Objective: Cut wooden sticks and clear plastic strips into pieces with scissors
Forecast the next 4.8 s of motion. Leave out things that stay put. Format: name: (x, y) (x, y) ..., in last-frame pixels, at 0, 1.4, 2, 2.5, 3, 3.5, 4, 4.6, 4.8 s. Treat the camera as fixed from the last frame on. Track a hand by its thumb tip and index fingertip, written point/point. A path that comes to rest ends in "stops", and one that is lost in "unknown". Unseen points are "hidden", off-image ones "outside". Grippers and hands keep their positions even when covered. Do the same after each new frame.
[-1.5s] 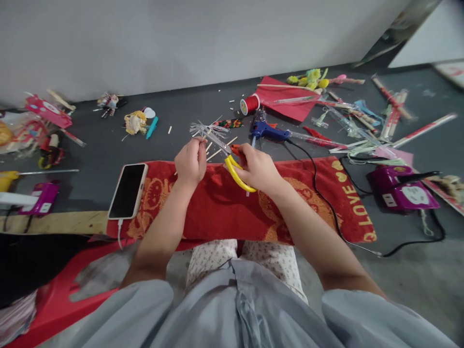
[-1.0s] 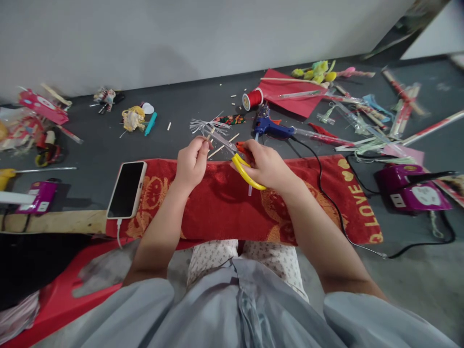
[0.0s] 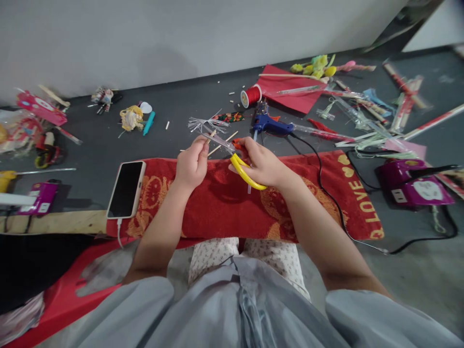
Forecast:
long wooden stick: (206, 143) (207, 143) (212, 144) (216, 146) (216, 146) (216, 150) (216, 152) (215, 147) (214, 145)
left hand: (207, 147)/(213, 142) (207, 144)/(210, 155) (215, 146)/(216, 158) (221, 148)/(218, 163) (220, 148)/(215, 163) (221, 150)/(217, 163) (221, 152)/(216, 165) (220, 148)/(219, 159) (218, 147)/(218, 151)
right hand: (226, 168)/(239, 153) (229, 159)/(242, 155) (234, 162)/(247, 160) (230, 166)/(243, 159) (231, 163)/(244, 159) (227, 172)/(240, 156) (228, 166)/(240, 157) stops

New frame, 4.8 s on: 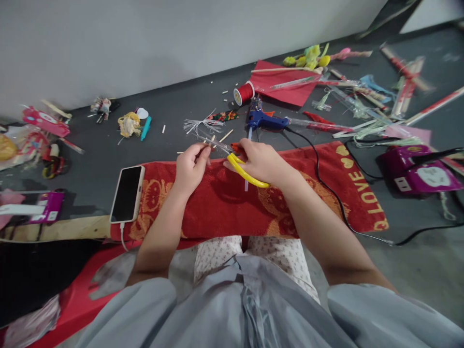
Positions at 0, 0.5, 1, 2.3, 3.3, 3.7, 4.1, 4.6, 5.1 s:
long wooden stick: (207, 146) (206, 146) (206, 147) (206, 153) (207, 152) (207, 157) (207, 154) (205, 149) (202, 146)
left hand: (210, 147)/(212, 152) (208, 147)/(212, 157) (210, 149)/(213, 158) (213, 151)/(211, 163) (216, 150)/(212, 165) (212, 155)/(215, 167) (212, 153)/(215, 164) (211, 150)/(211, 159) (204, 149)/(207, 151)
right hand: (222, 163)/(238, 157) (222, 166)/(235, 156) (221, 165)/(235, 157) (221, 167)/(235, 157) (223, 165)/(237, 156) (220, 173)/(230, 153) (221, 166)/(233, 155) (221, 165)/(234, 157) (227, 171)/(234, 157)

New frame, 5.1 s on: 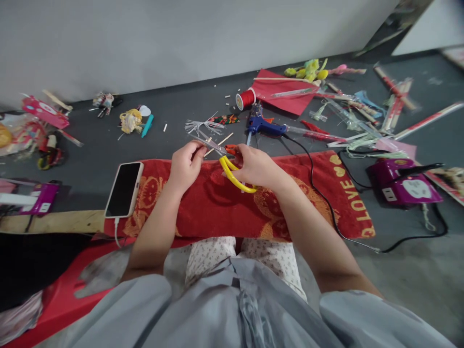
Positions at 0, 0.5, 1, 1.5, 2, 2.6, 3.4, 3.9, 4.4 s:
yellow and orange handled scissors: (224, 154) (219, 152) (220, 152) (221, 154) (224, 155) (226, 156) (237, 141) (227, 139) (223, 143)
long wooden stick: (202, 146) (200, 146) (201, 146) (201, 147) (201, 150) (202, 151) (196, 140) (185, 126) (177, 125)
left hand: (205, 149)/(207, 151) (200, 146)/(202, 147) (202, 146)/(204, 154) (202, 147)/(204, 156) (204, 148)/(204, 160) (209, 150)/(206, 163) (204, 153)/(206, 146) (222, 170)/(230, 153) unknown
right hand: (225, 172)/(233, 159) (218, 168)/(228, 156) (220, 167)/(226, 152) (221, 167)/(229, 156) (222, 168)/(224, 152) (222, 167)/(223, 151) (229, 150)/(236, 152) (215, 161)/(227, 150) (208, 167)/(214, 154)

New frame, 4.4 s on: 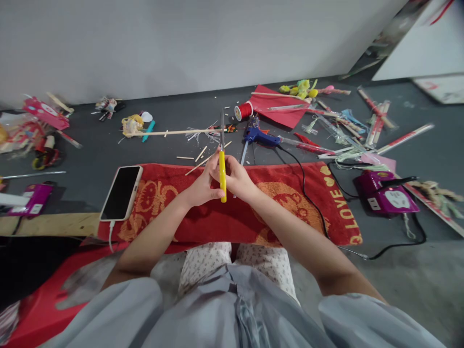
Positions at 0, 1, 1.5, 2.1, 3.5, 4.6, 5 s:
long wooden stick: (180, 132) (175, 136) (174, 136) (175, 134) (198, 154) (196, 148) (196, 149)
right hand: (208, 172)/(213, 161) (205, 173)/(218, 172) (205, 172)/(217, 171) (205, 171)/(217, 170) (217, 177)/(221, 153) (223, 184)/(222, 159) (222, 187)/(221, 158)

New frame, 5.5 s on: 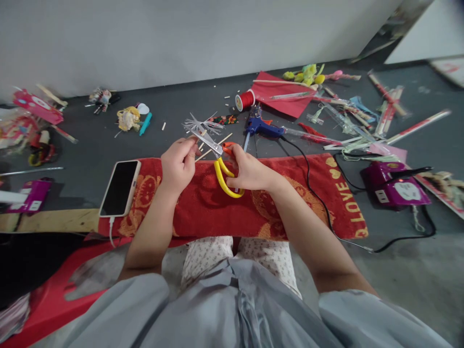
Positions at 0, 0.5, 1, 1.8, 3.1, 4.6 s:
yellow and orange handled scissors: (220, 152) (221, 153) (220, 155) (221, 154) (237, 133) (233, 141)
long wooden stick: (195, 141) (195, 140) (196, 141) (196, 141) (183, 104) (177, 109)
left hand: (194, 146)/(201, 144) (194, 146)/(202, 144) (193, 145)/(201, 147) (194, 145)/(200, 144) (195, 141)/(201, 136) (247, 174)/(231, 133)
right hand: (228, 182)/(223, 156) (229, 180)/(224, 157) (228, 181)/(225, 159) (227, 179)/(228, 160) (222, 139)/(229, 151) unknown

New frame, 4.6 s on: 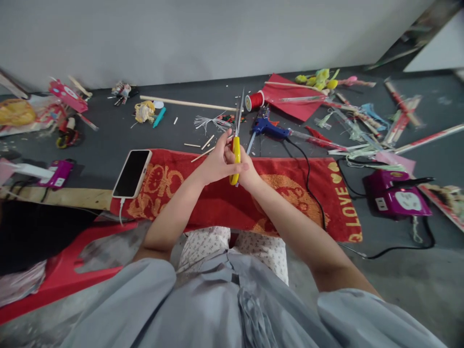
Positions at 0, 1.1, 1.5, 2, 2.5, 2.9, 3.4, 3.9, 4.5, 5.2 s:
yellow and orange handled scissors: (237, 137) (228, 141) (227, 141) (228, 140) (232, 135) (234, 137) (237, 136) (237, 138) stops
long wooden stick: (188, 103) (179, 120) (178, 121) (182, 119) (196, 127) (205, 128) (210, 132) (211, 132) (213, 131) (216, 131)
left hand: (247, 168)/(237, 130) (240, 172)/(233, 140) (239, 173)/(233, 140) (238, 172)/(236, 138) (214, 143)/(216, 137) (204, 133)/(207, 129) (210, 134)/(213, 130) (211, 135)/(214, 130) (211, 136)/(215, 132) (213, 137)/(217, 136)

